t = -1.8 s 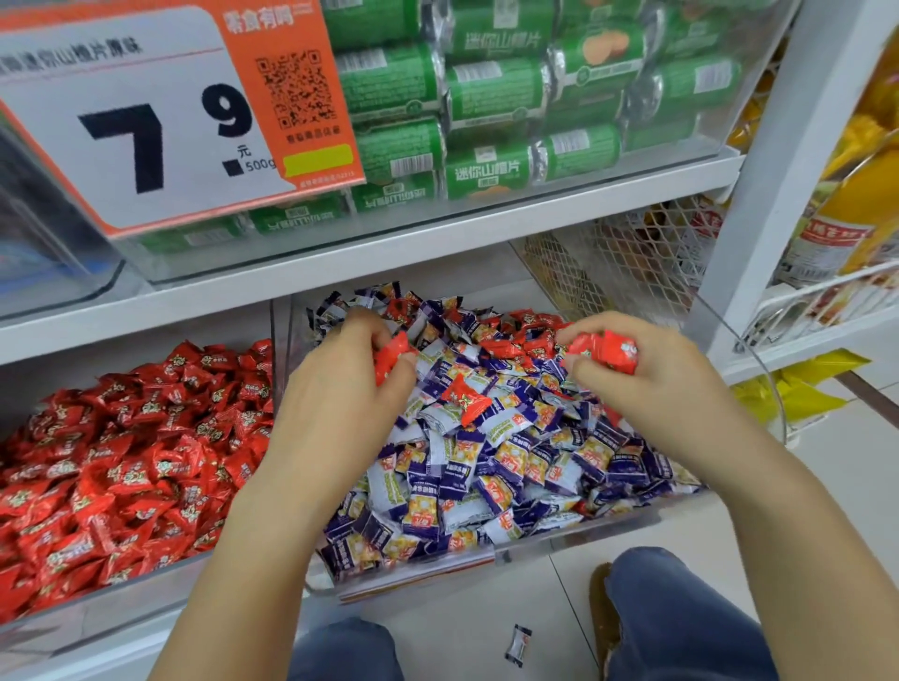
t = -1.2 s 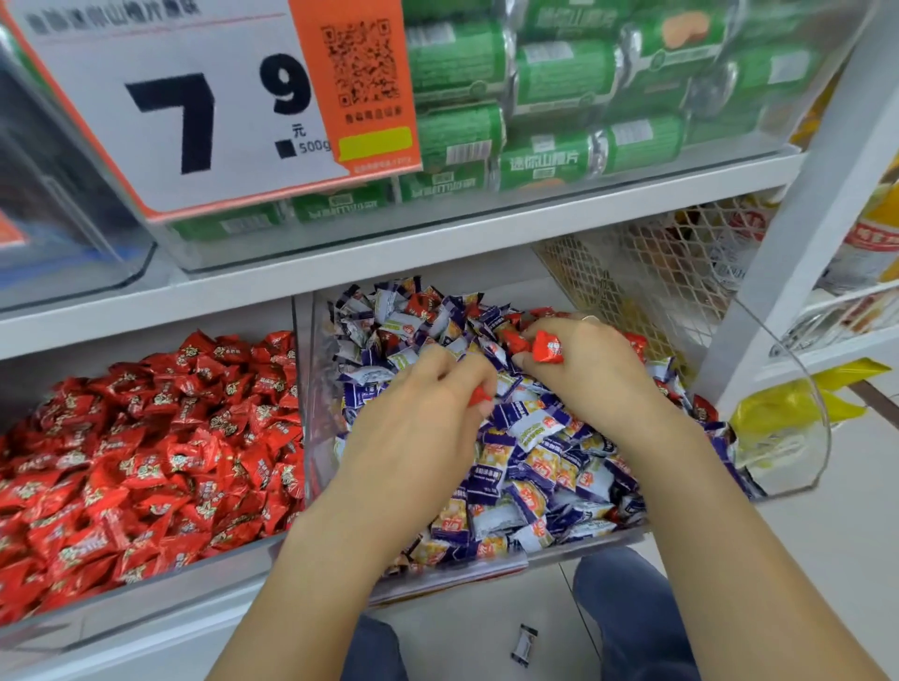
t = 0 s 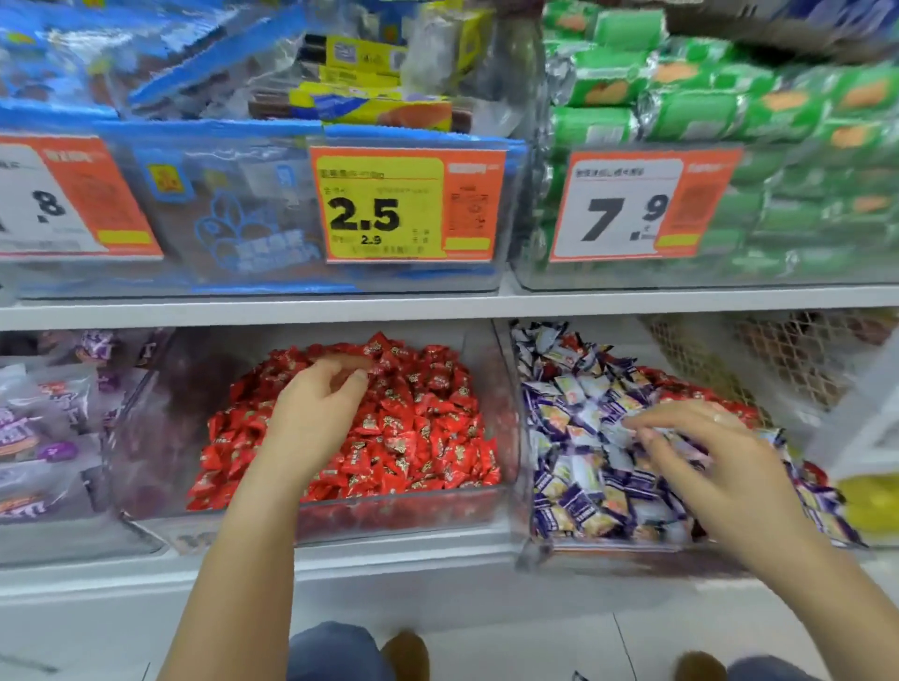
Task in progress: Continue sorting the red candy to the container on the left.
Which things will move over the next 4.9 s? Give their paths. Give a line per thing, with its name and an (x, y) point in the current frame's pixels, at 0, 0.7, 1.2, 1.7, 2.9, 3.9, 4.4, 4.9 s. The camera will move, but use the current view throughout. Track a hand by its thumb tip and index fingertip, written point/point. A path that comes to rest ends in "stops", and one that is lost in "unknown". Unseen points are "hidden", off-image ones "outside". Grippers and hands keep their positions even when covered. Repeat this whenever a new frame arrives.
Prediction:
clear plastic bin of purple and red candies: (653, 442) (657, 467) (665, 470) (652, 463) (655, 455) stops
handful of red wrapped candies: hidden hidden hidden (682, 446) (618, 413) (597, 438) (613, 420) (618, 409)
handful of red wrapped candies: hidden hidden hidden hidden (759, 439) (727, 456) (752, 443) (830, 439)
left hand: (363, 368)/(378, 358) (742, 400)/(716, 387) (809, 466)/(772, 471) (722, 466)/(695, 439) (637, 422)/(638, 381) (619, 422)/(581, 424) (633, 418)/(608, 407) (669, 379)/(668, 366)
right hand: (636, 433)/(616, 431) (885, 443)/(851, 443) (880, 430)/(856, 430) (877, 439)/(871, 428) (709, 423)/(700, 419) (673, 439)/(702, 468) (700, 420)/(706, 437) (798, 429)/(780, 428)

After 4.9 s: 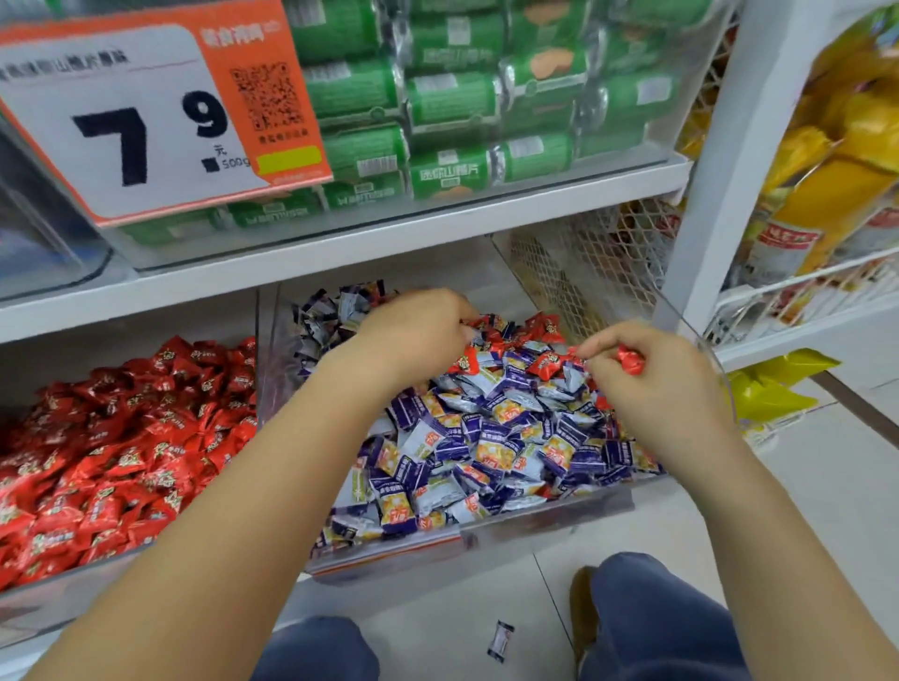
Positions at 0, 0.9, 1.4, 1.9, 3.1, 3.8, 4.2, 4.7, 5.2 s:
clear plastic bin of purple and red candies: (471, 428) (471, 428) (471, 428) (471, 428) (471, 428) (471, 428) (511, 408) (487, 423) (460, 434)
handful of red wrapped candies: (376, 384) (398, 357) (415, 353) (404, 342) hidden hidden hidden hidden hidden
handful of red wrapped candies: (627, 361) (549, 322) (525, 327) (503, 330) hidden hidden hidden hidden hidden
left hand: (470, 327)/(479, 309) (411, 355)/(401, 333) (427, 346)/(422, 326) (420, 335)/(415, 311) (40, 434)/(50, 413) (550, 326)/(550, 298) (589, 333)/(579, 330) (579, 383)/(575, 391) (445, 366)/(466, 332)
right hand: (598, 356)/(577, 360) (528, 324)/(526, 330) (460, 307)/(490, 317) (479, 338)/(484, 325) (138, 440)/(123, 396) (680, 359)/(679, 347) (704, 333)/(680, 334) (702, 340)/(681, 340) (625, 337)/(602, 335)

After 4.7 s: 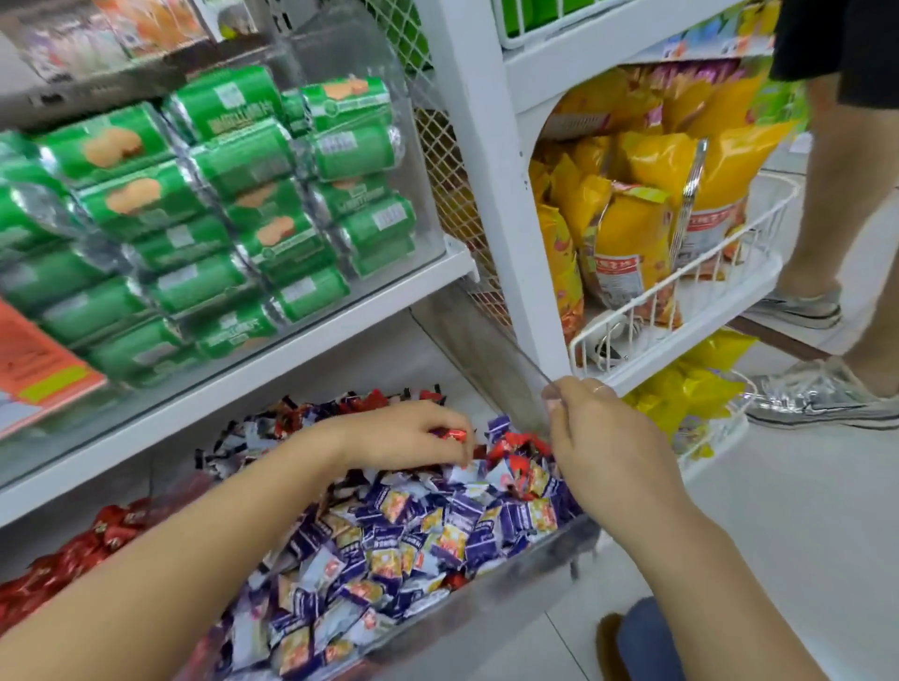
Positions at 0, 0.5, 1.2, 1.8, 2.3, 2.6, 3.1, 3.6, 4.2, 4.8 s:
clear plastic bin of purple and red candies: (393, 520) (358, 545) (380, 517) stops
handful of red wrapped candies: hidden hidden (310, 488) (366, 454) (402, 431) (407, 425) (416, 413) (424, 403) (250, 464) (135, 547)
handful of red wrapped candies: hidden hidden (411, 476) (442, 444) (461, 425) (503, 435) (500, 472) (515, 471) (422, 474) (364, 491)
left hand: (472, 453)/(466, 464) (290, 499)/(313, 455) (331, 473)/(334, 448) (378, 420)/(386, 390) (414, 435)/(407, 425) (375, 425)/(405, 424) (455, 405)/(436, 396) (431, 412)/(436, 409) (244, 443)/(252, 447) (135, 522)/(147, 528)
right hand: (554, 387)/(547, 387) (464, 415)/(454, 414) (397, 491)/(405, 480) (464, 385)/(447, 389) (467, 422)/(453, 416) (516, 407)/(513, 444) (471, 452)/(497, 445) (502, 460)/(499, 441) (403, 468)/(391, 461) (319, 485)/(331, 470)

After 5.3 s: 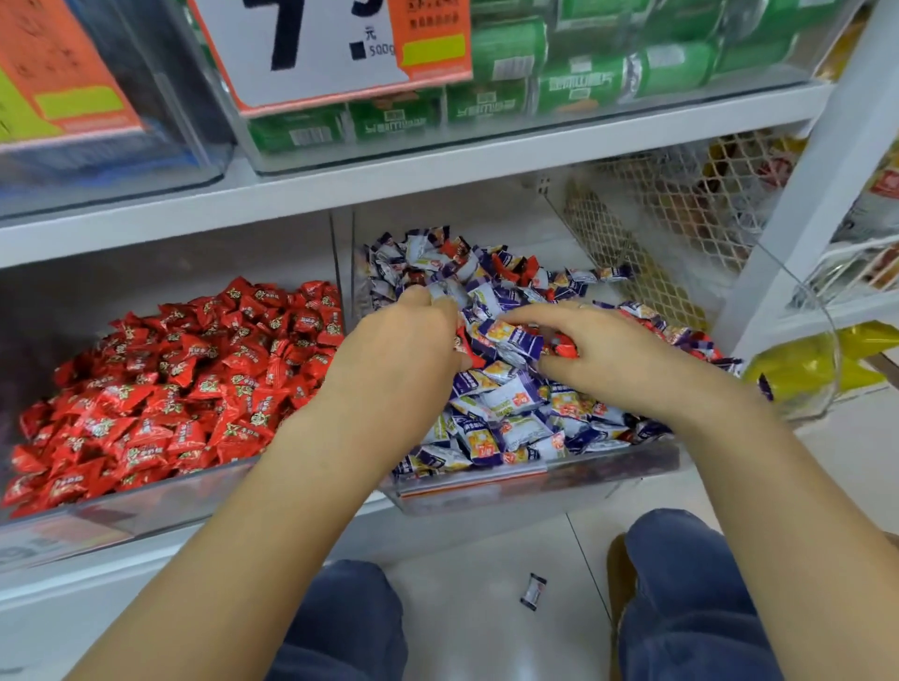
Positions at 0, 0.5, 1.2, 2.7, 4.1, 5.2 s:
clear plastic bin of purple and red candies: (527, 365) (527, 365) (527, 365) (528, 385) (527, 379) (524, 374)
handful of red wrapped candies: (464, 344) (275, 307) hidden hidden hidden hidden
handful of red wrapped candies: (562, 345) (602, 321) hidden hidden hidden hidden
left hand: (476, 337)/(449, 302) (288, 310)/(259, 291) (66, 327)/(83, 306) (604, 326)/(589, 303) (620, 373)/(591, 355) (511, 293)/(518, 273)
right hand: (530, 354)/(494, 305) (566, 323)/(540, 293) (264, 323)/(256, 306) (815, 307)/(787, 315) (820, 306)/(789, 303) (542, 404)/(545, 373)

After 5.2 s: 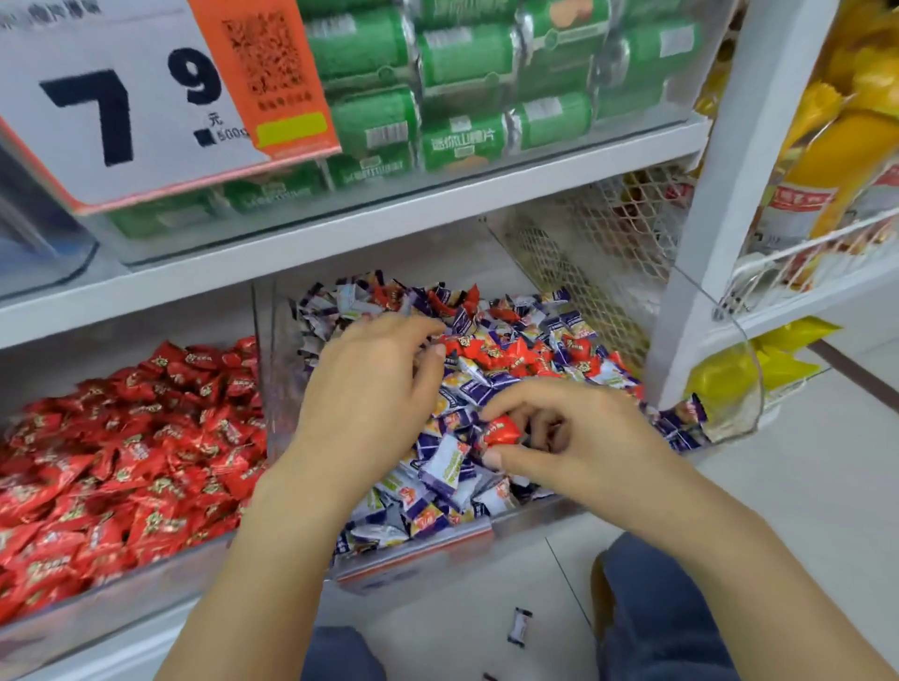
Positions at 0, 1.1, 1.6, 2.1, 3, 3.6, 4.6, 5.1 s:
handful of red wrapped candies: hidden (503, 347) (522, 370) (522, 378) (447, 328) (442, 338) (383, 419) (365, 384)
handful of red wrapped candies: (499, 434) (538, 358) (570, 340) (571, 365) (590, 315) (558, 348) (589, 337) (541, 355)
left hand: (438, 341)/(446, 318) (513, 341)/(505, 324) (550, 369)/(523, 342) (528, 366)/(546, 352) (457, 313)/(453, 316) (454, 327)/(448, 330) (409, 432)/(415, 395) (406, 388)/(380, 361)
right hand: (477, 458)/(477, 425) (522, 377)/(511, 354) (574, 328)/(563, 343) (548, 363)/(564, 382) (557, 300)/(563, 329) (537, 355)/(541, 350) (572, 344)/(555, 333) (543, 361)/(517, 326)

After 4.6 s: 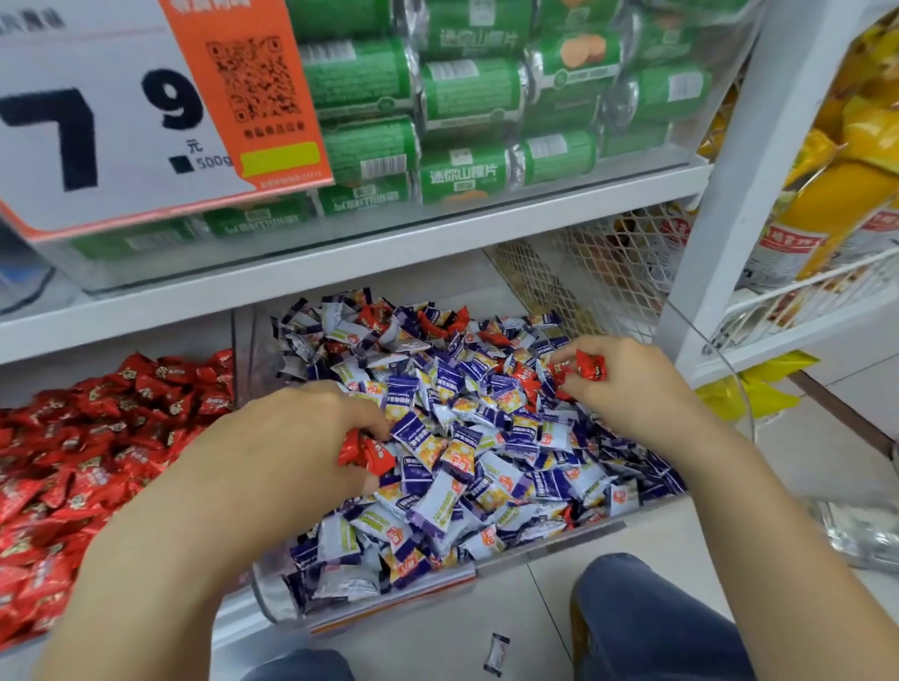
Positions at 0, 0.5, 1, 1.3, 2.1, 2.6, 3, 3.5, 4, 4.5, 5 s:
clear plastic bin of purple and red candies: (464, 442) (464, 442) (464, 442) (464, 442) (464, 442) (464, 442) (498, 443) (485, 438) (485, 451) (480, 443) (497, 438)
handful of red wrapped candies: (365, 452) (348, 416) (342, 404) (159, 482) hidden hidden hidden hidden hidden hidden hidden
handful of red wrapped candies: (580, 368) (530, 381) (561, 346) (469, 433) hidden hidden hidden hidden hidden hidden hidden
small bunch of red wrapped candies: hidden hidden hidden hidden hidden (584, 357) (584, 357) (598, 371) (534, 421) (486, 434) (486, 434)
left hand: (393, 467)/(400, 426) (391, 421)/(365, 391) (389, 414)/(363, 383) (240, 500)/(206, 474) outside (427, 341)/(444, 319) (519, 301)/(493, 316) (627, 414)/(597, 355) (579, 445)/(581, 428) (442, 327)/(422, 290) (557, 347)/(528, 324)
right hand: (562, 374)/(545, 361) (532, 388)/(506, 350) (545, 338)/(530, 325) (438, 418)/(414, 405) (282, 469)/(265, 470) (746, 348)/(744, 343) (716, 335)/(709, 369) (715, 334)/(693, 353) (708, 340)/(710, 373) (706, 341)/(710, 375) (708, 337)/(711, 368)

